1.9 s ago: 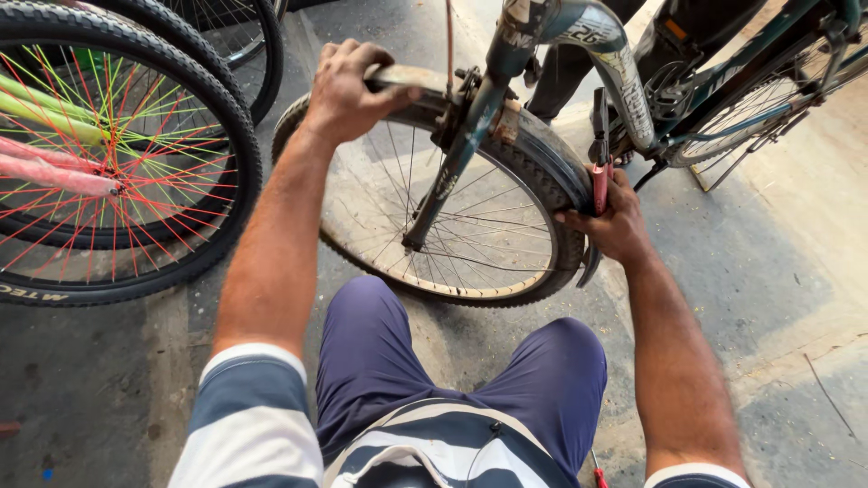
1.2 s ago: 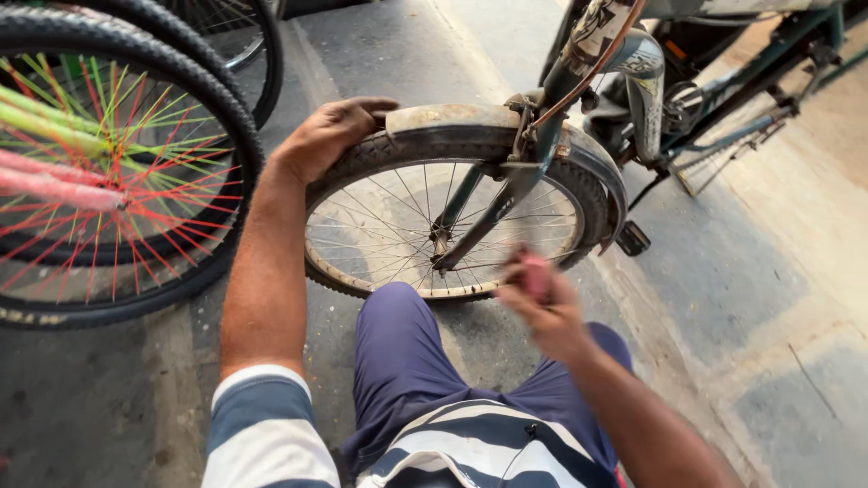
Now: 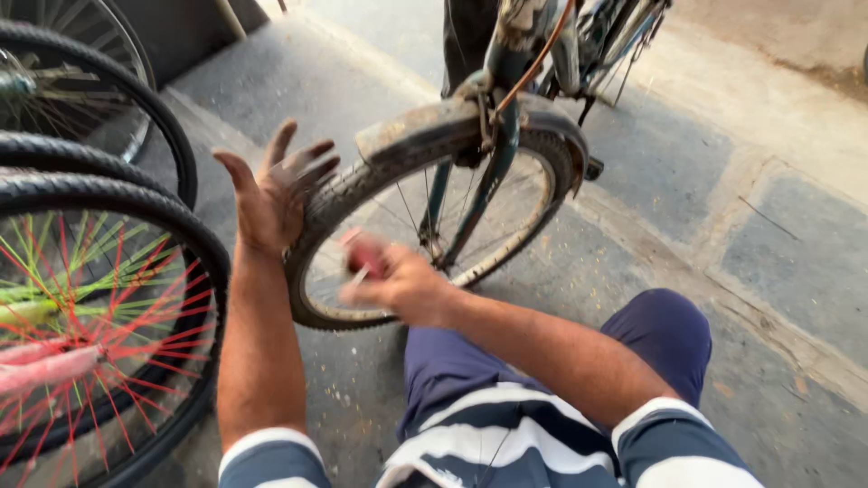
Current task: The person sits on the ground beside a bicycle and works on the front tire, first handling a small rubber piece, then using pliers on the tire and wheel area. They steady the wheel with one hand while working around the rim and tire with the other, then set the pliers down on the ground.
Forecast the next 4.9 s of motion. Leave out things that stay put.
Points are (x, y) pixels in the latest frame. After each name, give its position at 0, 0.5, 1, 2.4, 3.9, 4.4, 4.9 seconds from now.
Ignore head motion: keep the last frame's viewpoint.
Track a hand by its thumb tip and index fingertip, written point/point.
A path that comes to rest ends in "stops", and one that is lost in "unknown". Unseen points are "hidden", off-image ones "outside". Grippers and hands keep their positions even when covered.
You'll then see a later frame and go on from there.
dark teal bicycle: (505, 129) (506, 131) (508, 118) (471, 126) (509, 110) stops
red-handled pliers: (361, 251) (293, 311) (358, 240) (565, 196) (512, 178) stops
left hand: (212, 157)/(297, 122) (213, 165)/(290, 125) (214, 171)/(279, 129) (372, 181)/(358, 138) (549, 206)/(520, 208) (550, 207)/(520, 203) (555, 199)/(527, 200)
right hand: (346, 292)/(346, 268) (334, 329)/(313, 304) (331, 276)/(330, 246) (555, 237)/(550, 226) (513, 225)/(502, 220) (514, 220)/(502, 211) (521, 221)/(514, 207)

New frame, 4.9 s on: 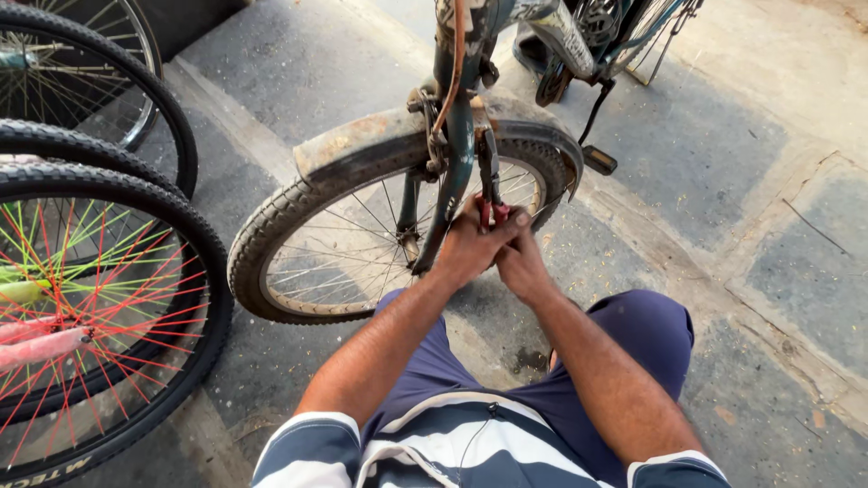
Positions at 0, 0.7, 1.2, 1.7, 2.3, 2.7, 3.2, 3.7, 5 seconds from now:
dark teal bicycle: (460, 125) (460, 125) (460, 125) (460, 125) (460, 125) (455, 136) (462, 146) (484, 130) (487, 158)
red-handled pliers: (490, 187) (485, 191) (484, 191) (487, 190) (507, 205) (491, 239) (478, 209) (494, 204) (661, 366)
left hand: (526, 221)/(500, 216) (517, 212)/(505, 212) (528, 222)/(499, 216) (526, 212)/(496, 217) (398, 245)/(383, 235) (302, 220)/(268, 189) (313, 226)/(276, 203) (338, 227)/(294, 210) (521, 412)/(540, 336)
right hand: (495, 237)/(490, 220) (486, 249)/(488, 212) (480, 251)/(472, 228) (483, 241)/(477, 234) (484, 244)/(481, 225) (472, 282)/(472, 256) (426, 243)/(461, 212) (442, 231)/(484, 197) (613, 364)/(637, 338)

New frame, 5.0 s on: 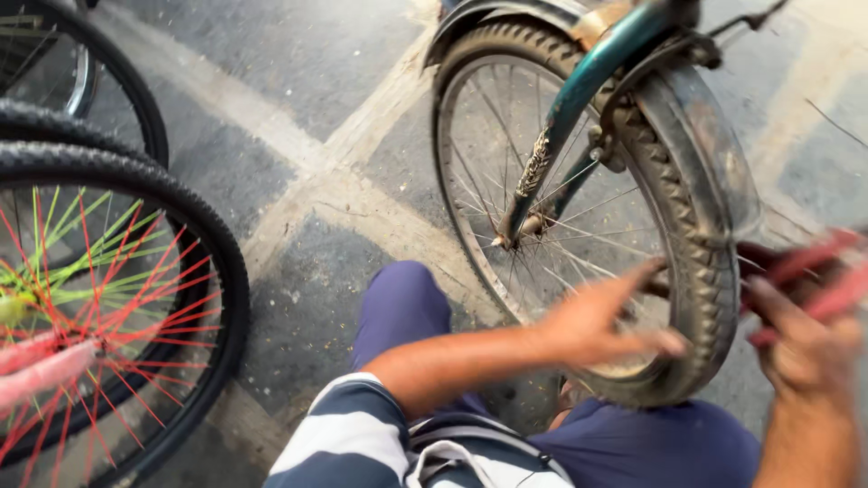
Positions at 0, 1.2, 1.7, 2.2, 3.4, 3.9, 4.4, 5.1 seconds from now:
dark teal bicycle: (610, 54) (634, 54) (637, 63) stops
red-handled pliers: (814, 278) outside (739, 332) (547, 131) (540, 108) (536, 102) (542, 103) (554, 114)
left hand: (663, 351)/(654, 266) (402, 93)/(451, 124) (470, 147)/(476, 145) (564, 168)/(541, 141) (556, 135)/(535, 143) (541, 161)/(528, 155) (543, 154)/(531, 143) (551, 160)/(544, 145)
right hand: (748, 284)/(774, 252) (787, 246)/(849, 260) (642, 278)/(701, 293) (488, 196)/(521, 162) (477, 158)/(491, 163) (461, 154)/(500, 135) (470, 162)/(509, 145) (474, 171)/(503, 150)

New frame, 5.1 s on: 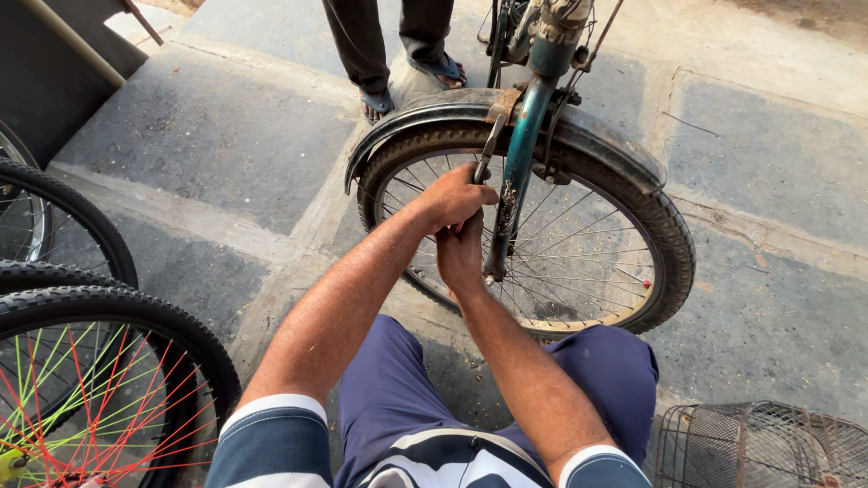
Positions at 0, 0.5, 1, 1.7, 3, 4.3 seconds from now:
dark teal bicycle: (532, 111) (532, 111) (532, 111) (519, 117) (497, 197) (479, 212)
red-handled pliers: (484, 163) (482, 169) (487, 156) (450, 235) (703, 294) (637, 323)
left hand: (493, 196)/(484, 187) (509, 173)/(502, 184) (521, 167)/(497, 194) (482, 155)/(459, 139) (436, 150)/(410, 123) (404, 361)/(354, 342)
right hand: (436, 221)/(454, 199) (435, 210)/(460, 202) (430, 205)/(462, 183) (424, 264)/(441, 250) (670, 282)/(697, 269) (620, 341)/(642, 323)

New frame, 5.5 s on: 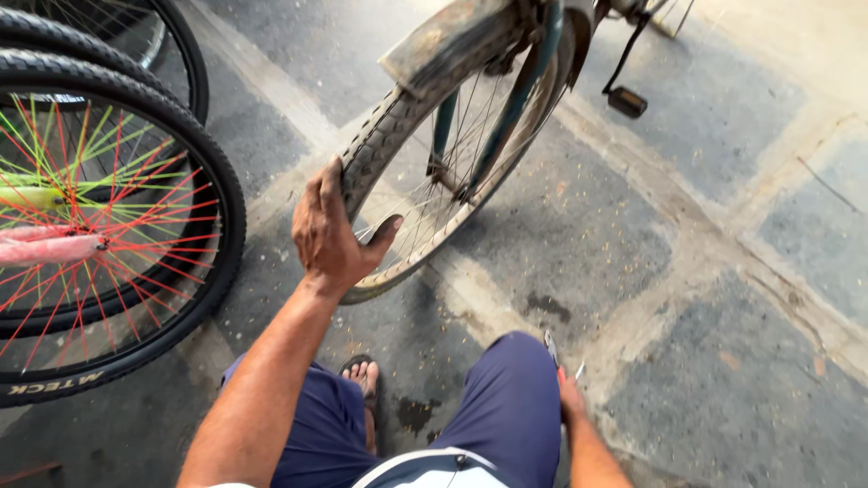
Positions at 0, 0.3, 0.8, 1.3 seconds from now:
dark teal bicycle: (522, 61) (494, 79) stops
red-handled pliers: (556, 363) (574, 374) (582, 321) (485, 311)
red-handled screwdriver: (578, 375) (584, 357) (596, 325) hidden
left hand: (395, 218)/(332, 159) (406, 333)/(395, 296) (414, 403)/(439, 342) (406, 401)/(422, 348)
right hand: (542, 370)/(570, 368) (561, 397)/(571, 384) (580, 351)/(597, 332) (496, 323)/(504, 310)

